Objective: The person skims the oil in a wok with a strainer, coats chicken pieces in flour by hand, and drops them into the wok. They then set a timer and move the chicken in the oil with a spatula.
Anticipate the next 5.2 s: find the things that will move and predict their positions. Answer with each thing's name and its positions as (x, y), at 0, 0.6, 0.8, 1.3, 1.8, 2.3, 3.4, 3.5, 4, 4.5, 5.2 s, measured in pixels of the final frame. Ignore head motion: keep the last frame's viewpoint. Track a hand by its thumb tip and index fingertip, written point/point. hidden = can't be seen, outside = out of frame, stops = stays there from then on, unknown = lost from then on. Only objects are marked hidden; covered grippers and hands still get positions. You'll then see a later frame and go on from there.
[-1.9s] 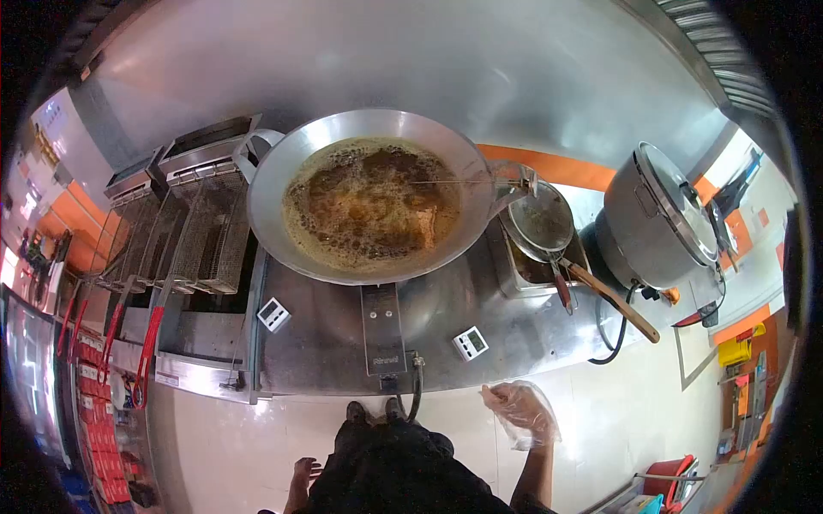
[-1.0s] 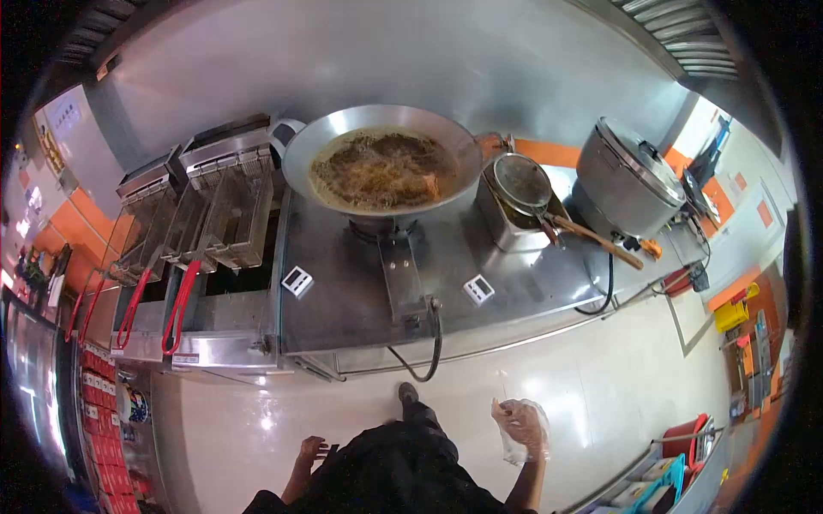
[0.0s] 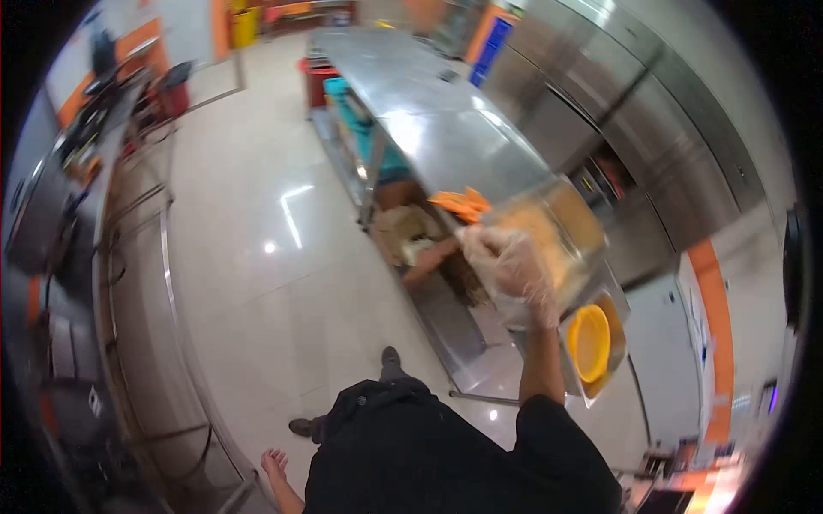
left hand: (269, 446)/(273, 445) (322, 409)/(323, 410) (312, 406)/(314, 407) (331, 334)/(329, 333) (351, 289)/(352, 295) (343, 317)/(345, 323) (393, 266)/(388, 273) (392, 262)/(388, 269) (363, 274)/(359, 285) (364, 279)/(356, 288) (506, 152)/(505, 153)
right hand: (471, 241)/(476, 244) (511, 260)/(516, 266) (493, 263)/(497, 266) (512, 280)/(511, 280) (516, 273)/(519, 274) (519, 282)/(522, 286) (523, 301)/(525, 295) (521, 302)/(524, 298) (539, 287)/(537, 289) (543, 279)/(542, 284) (562, 261)/(560, 263)

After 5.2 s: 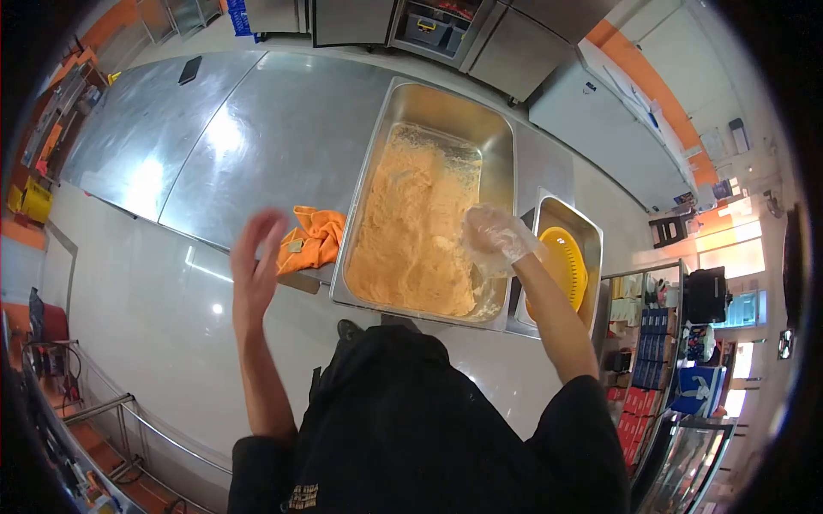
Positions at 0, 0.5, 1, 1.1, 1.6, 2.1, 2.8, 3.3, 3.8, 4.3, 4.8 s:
flour-coated chicken piece: hidden hidden hidden (502, 243) outside hidden outside hidden hidden hidden hidden
left hand: (279, 227)/(279, 218) (518, 211)/(528, 191) (557, 271)/(553, 239) (488, 310)/(483, 283) (427, 499)/(432, 496) outside/(461, 512) outside outside outside outside outside
right hand: (472, 226)/(472, 225) (473, 237)/(483, 218) (498, 253)/(490, 232) (502, 254)/(491, 239) outside unknown

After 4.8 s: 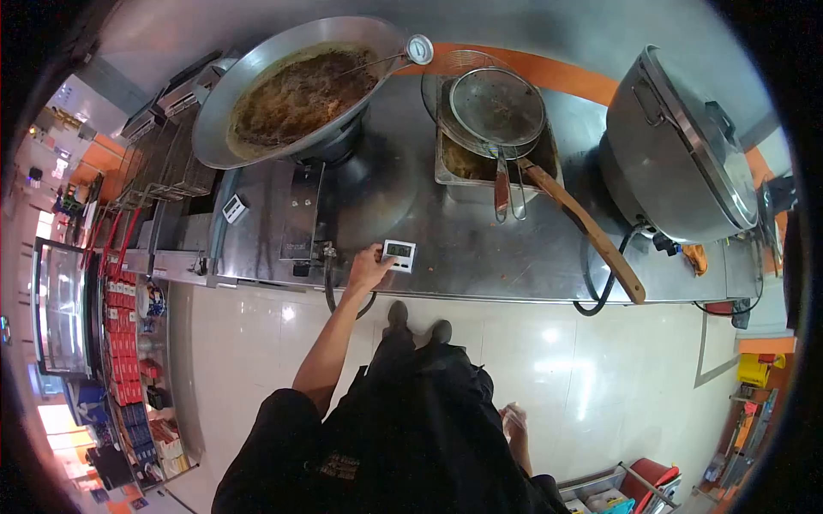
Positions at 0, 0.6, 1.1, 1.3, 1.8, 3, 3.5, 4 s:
white digital timer: (399, 256) (401, 255) (401, 256) (402, 254) (408, 252) (420, 256) stops
left hand: (395, 257)/(384, 247) (393, 254)/(384, 251) (394, 255)/(385, 250) (396, 254)/(385, 249) (414, 263)/(390, 241) (518, 354)/(523, 339) (518, 322)/(516, 318) (506, 319)/(505, 314)
right hand: (503, 406)/(504, 408) (525, 365)/(520, 374) (524, 371)/(519, 380) (524, 369)/(519, 379) (516, 384)/(516, 388) (506, 326)/(499, 327) (507, 320)/(502, 318) (503, 334)/(504, 333)

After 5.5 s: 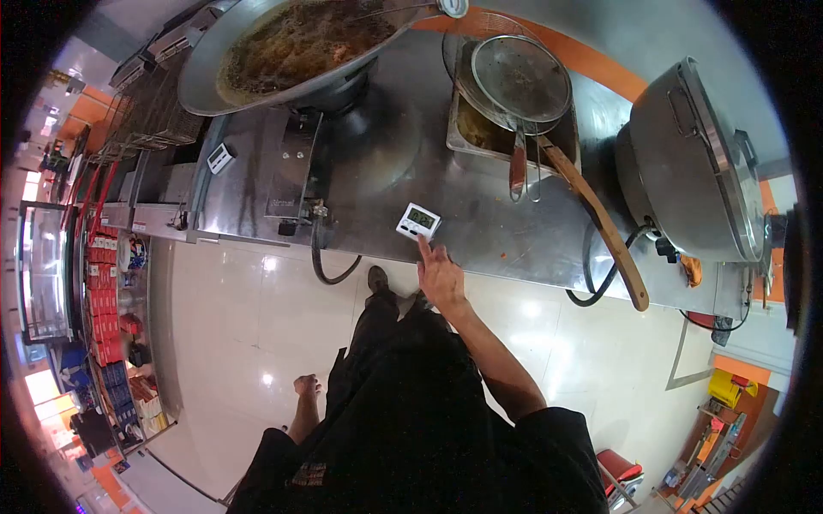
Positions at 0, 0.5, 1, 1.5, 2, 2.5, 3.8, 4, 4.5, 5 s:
white digital timer: (220, 158) (220, 158) (220, 158) (220, 158) (220, 158) (220, 158) (190, 193) (195, 199) (202, 204) (202, 208)
clear plastic glove: hidden (309, 328) (311, 299) (314, 297) (317, 296) (288, 319) (236, 314) (230, 306) (234, 309) (234, 311)
left hand: (313, 371)/(312, 372) (308, 336)/(306, 338) (297, 307)/(296, 309) (296, 313)/(294, 312) (298, 311)/(297, 311) (285, 326)/(286, 330) (229, 316)/(230, 318) stops
right hand: (424, 261)/(425, 233) (436, 263)/(440, 240) (437, 336)/(442, 331) (450, 336)/(453, 335) (432, 284)/(435, 278) (327, 246)/(327, 236) (177, 195)/(187, 180) (182, 203)/(189, 188) (190, 208)/(196, 190) (187, 214)/(195, 190)

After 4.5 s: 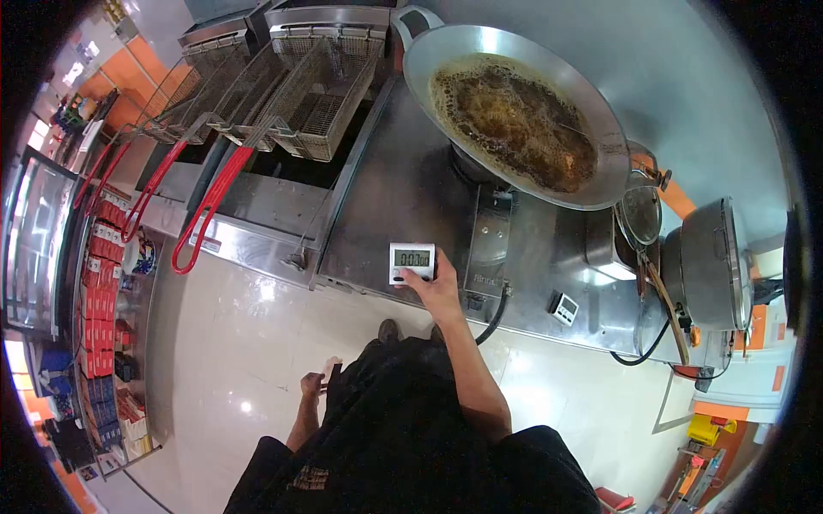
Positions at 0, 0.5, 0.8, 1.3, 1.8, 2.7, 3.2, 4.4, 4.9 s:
white digital timer: (411, 263) (415, 270) (421, 273) (426, 275) (442, 283) (590, 326) (594, 319) stops
clear plastic glove: (332, 366) (330, 368) (329, 369) (334, 362) (341, 361) (413, 380) (425, 398) (387, 395) (384, 397)
left hand: (323, 370)/(321, 371) (326, 376)/(324, 377) (326, 373)/(323, 373) (324, 372)/(323, 371) (331, 369)/(329, 368) (403, 397)/(400, 397) (415, 392)/(412, 394) (377, 409)/(377, 408) (399, 426)/(397, 425)
right hand: (405, 267)/(415, 246) (407, 275)/(419, 247) (414, 279)/(427, 252) (421, 280)/(437, 253) (437, 290)/(454, 261) (600, 328)/(606, 315) (585, 335)/(589, 327) (646, 278)/(652, 277) (642, 276)/(649, 280)

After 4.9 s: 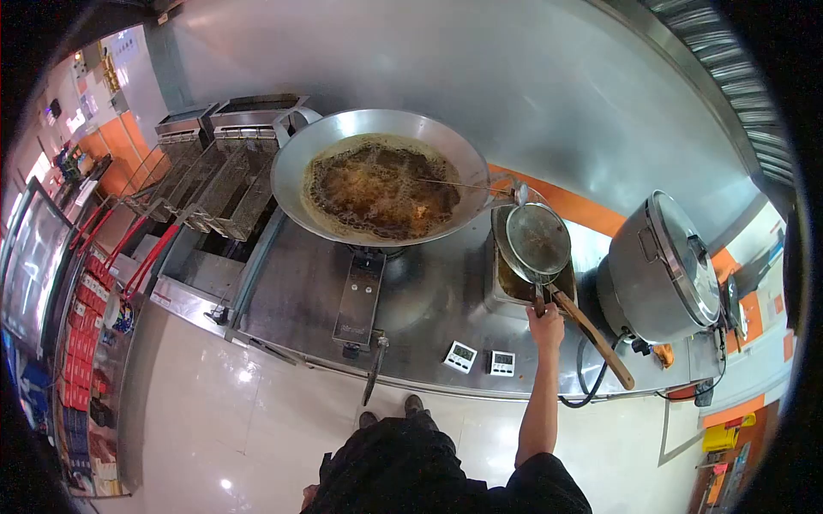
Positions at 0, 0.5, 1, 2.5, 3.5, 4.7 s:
metal spatula with wooden handle: (539, 293) (555, 282) (593, 279) (436, 180) (442, 201) (500, 160)
clear plastic glove: (302, 447) (301, 449) hidden (327, 450) (329, 462) (326, 455)
left hand: (321, 478)/(321, 478) (305, 468)/(303, 466) (315, 466)/(313, 465) stops
right hand: (532, 305)/(546, 307) (579, 291)/(580, 294) (630, 320)/(631, 313) (509, 186)/(496, 183) (491, 185)/(478, 184) (561, 198)/(563, 178)

